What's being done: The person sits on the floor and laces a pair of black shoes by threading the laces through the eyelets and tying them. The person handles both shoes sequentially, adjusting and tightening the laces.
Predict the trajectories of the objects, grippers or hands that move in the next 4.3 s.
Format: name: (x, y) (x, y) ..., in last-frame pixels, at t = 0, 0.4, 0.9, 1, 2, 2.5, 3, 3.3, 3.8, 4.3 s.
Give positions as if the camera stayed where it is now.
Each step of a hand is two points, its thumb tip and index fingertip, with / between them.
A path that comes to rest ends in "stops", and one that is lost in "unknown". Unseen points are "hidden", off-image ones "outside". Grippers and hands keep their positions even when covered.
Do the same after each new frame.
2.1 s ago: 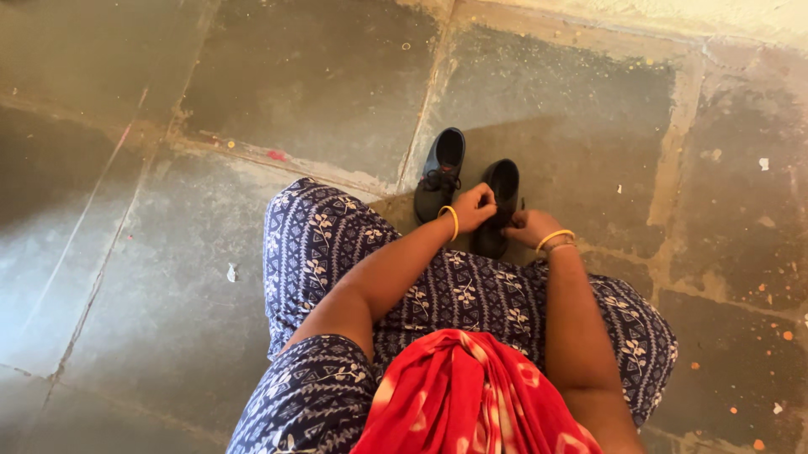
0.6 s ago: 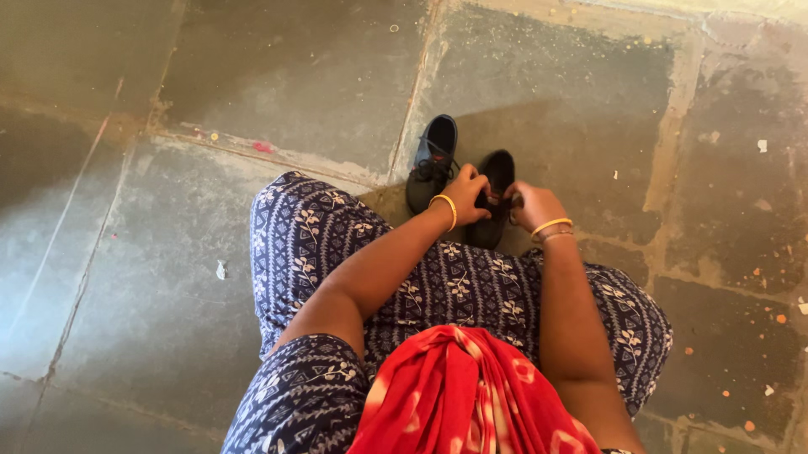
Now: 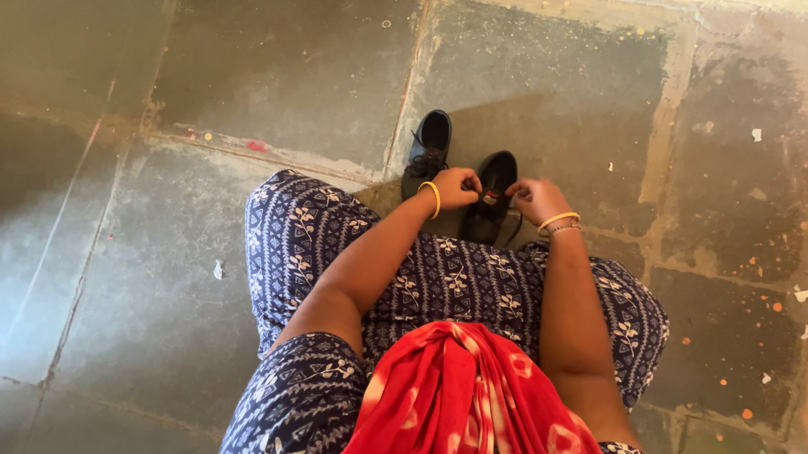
black shoe: (491, 199) (488, 194) (486, 189) (485, 187) stops
black shoelace: (502, 216) (483, 193) (516, 189) (519, 188) (507, 193) (502, 191) (501, 190) (501, 191) (490, 191) (502, 191)
left hand: (475, 197)/(476, 189) (475, 190)/(470, 170) (472, 180)/(467, 158) (472, 179)/(469, 159) (487, 189)/(484, 185) (467, 170)/(471, 156) (484, 190)/(491, 185) (484, 187)/(483, 182) (432, 130)/(427, 126) (484, 183)/(473, 168)
right hand: (517, 201)/(512, 193) (484, 199)/(486, 181) (582, 162)/(595, 155) (599, 159)/(614, 154) (507, 191)/(507, 179) stops

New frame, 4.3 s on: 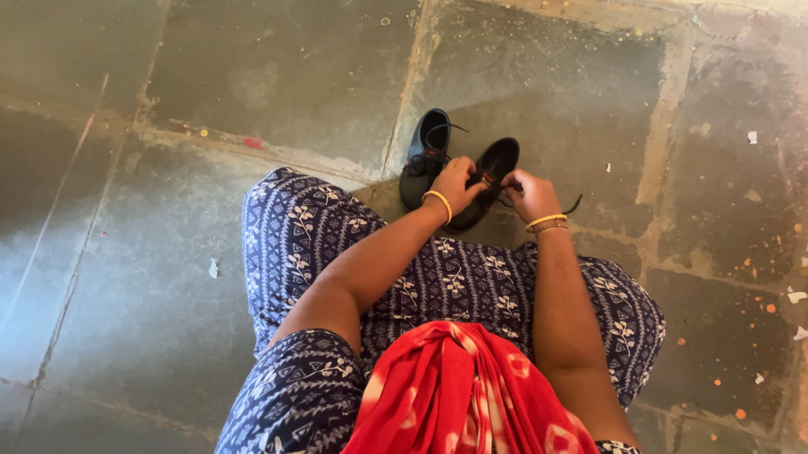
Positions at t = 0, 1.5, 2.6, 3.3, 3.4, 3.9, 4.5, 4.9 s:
black shoelace: (500, 193) (505, 203) (520, 191) (516, 193) (504, 193) (501, 192) (500, 197) (482, 200)
left hand: (482, 185)/(471, 170) (467, 183)/(467, 175) (465, 182)/(462, 174) (470, 184)/(466, 175) stops
right hand: (507, 189)/(507, 181) (521, 176)/(528, 164) (617, 170)/(617, 171) (505, 188)/(508, 178) (495, 198)/(494, 182) (489, 184)/(488, 180) (428, 223)/(436, 211) (400, 283)/(410, 269)

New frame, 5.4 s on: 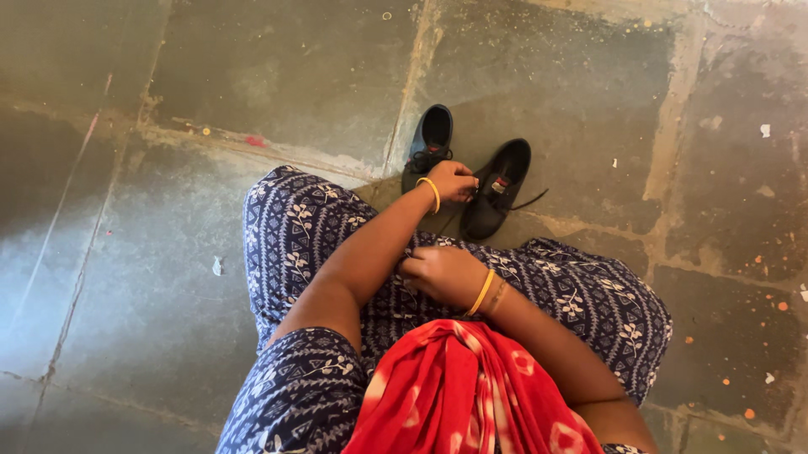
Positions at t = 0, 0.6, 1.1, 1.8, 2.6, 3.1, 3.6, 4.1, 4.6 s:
black shoe: (497, 189) (485, 171) (485, 168) (485, 168) (487, 172) (485, 171) (485, 173) (488, 172) (501, 171)
black shoelace: (490, 207) (494, 192) (499, 187) (498, 189) (501, 192) (484, 191) (483, 188) (481, 193) (522, 181)
left hand: (475, 181)/(475, 179) (468, 169)/(468, 173) (470, 172)/(468, 174) (470, 170)/(469, 169) (469, 174)/(470, 174) (473, 174)/(469, 173) (465, 162)/(458, 159) (420, 114)/(423, 115) (475, 167)/(477, 163)
right hand: (408, 287)/(410, 277) (506, 229)/(506, 225) (491, 207)/(489, 196) (498, 199)/(502, 190) (510, 214)/(516, 210) (475, 204)/(485, 200) (495, 182)/(509, 171) (498, 189)/(506, 184) (641, 185)/(639, 181)

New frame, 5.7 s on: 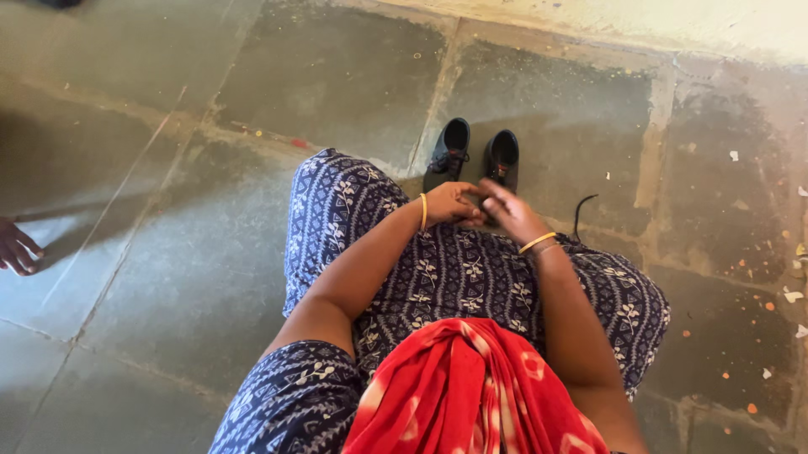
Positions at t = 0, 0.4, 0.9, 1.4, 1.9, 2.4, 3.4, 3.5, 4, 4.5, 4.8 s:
black shoe: (499, 177) (499, 177) (499, 177) (478, 179) stops
black shoelace: (492, 202) (480, 204) (475, 208) (508, 191) (499, 192) (497, 192) (492, 189) (491, 188) (481, 178) (467, 156) (463, 134)
left hand: (474, 211)/(484, 196) (463, 210)/(468, 199) (471, 203)/(469, 192) (478, 188)/(481, 176) (482, 194)/(483, 186) (482, 193)/(485, 188) (483, 190)/(484, 186) (483, 188)/(485, 185) (479, 154)/(479, 150) (435, 101)/(436, 101) (436, 78)/(435, 69)
right hand: (489, 204)/(488, 181) (478, 217)/(477, 204) (472, 208)/(471, 199) (513, 190)/(516, 185) (503, 192)/(506, 189) (504, 192)/(508, 189) (487, 196)/(503, 173) (488, 197)/(502, 175) (487, 202)/(498, 188) (487, 205)/(496, 201) (489, 204)/(495, 201)

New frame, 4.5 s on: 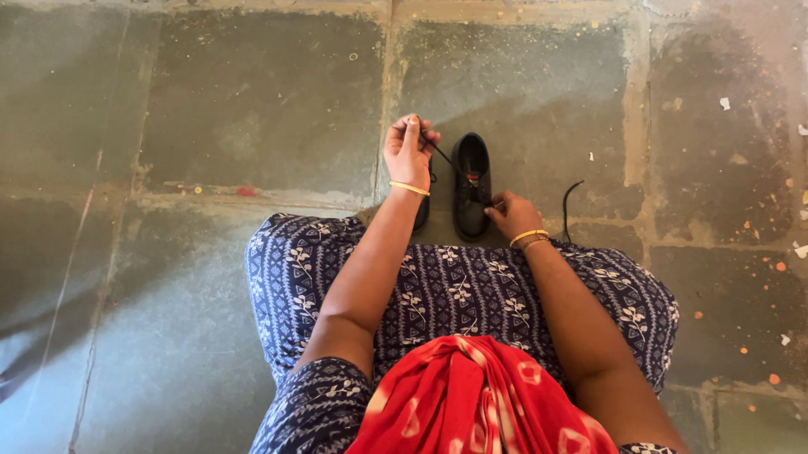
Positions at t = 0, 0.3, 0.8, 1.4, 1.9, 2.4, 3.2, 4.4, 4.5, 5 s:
black shoelace: (458, 170) (452, 157) (467, 192) (489, 194) (490, 193) (517, 187) (491, 196) (476, 206) (475, 207) (481, 202)
left hand: (412, 120)/(413, 119) (410, 104)/(407, 94) (401, 136)/(397, 123) (397, 139)/(396, 134) (466, 183)/(465, 175) (459, 195)/(457, 181) (452, 189)/(446, 186) (400, 133)/(397, 129) (360, 122)/(355, 120) (383, 136)/(377, 123)
right hand: (488, 211)/(496, 203) (490, 209)/(495, 203) (502, 183)/(505, 178) (624, 148)/(646, 146) (471, 193)/(473, 186) (642, 148)/(638, 149) (472, 200)/(474, 194) (526, 196)/(532, 176) (527, 206)/(530, 185) (535, 181)/(535, 174)

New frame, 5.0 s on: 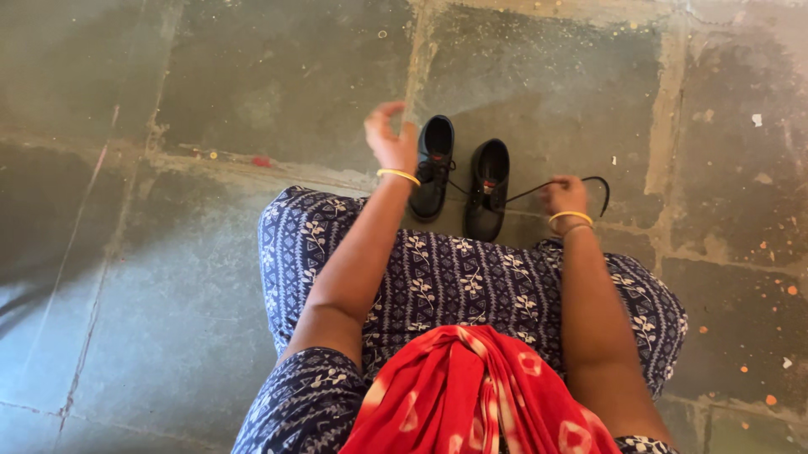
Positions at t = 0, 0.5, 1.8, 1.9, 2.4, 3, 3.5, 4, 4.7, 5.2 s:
black shoelace: (494, 199) (529, 199) (488, 187) (485, 197) (488, 191) (485, 188) (483, 191) (466, 173) (502, 182) (510, 194)
left hand: (404, 122)/(399, 108) (482, 204)/(463, 205) (474, 195)/(472, 199) (474, 193)/(472, 197) (473, 191)/(471, 196) (476, 186)/(476, 190) (475, 192)/(476, 195) (408, 96)/(412, 101) (503, 163)/(508, 150) (493, 191)/(491, 186)
right hand: (551, 183)/(552, 176) (691, 164)/(704, 161) (490, 199)/(492, 190) (490, 199)/(493, 190) (492, 190)/(496, 184) (486, 192)/(488, 187) (483, 194)/(485, 187) (495, 210)/(501, 192) (507, 189)/(503, 180) (514, 194)/(513, 188)

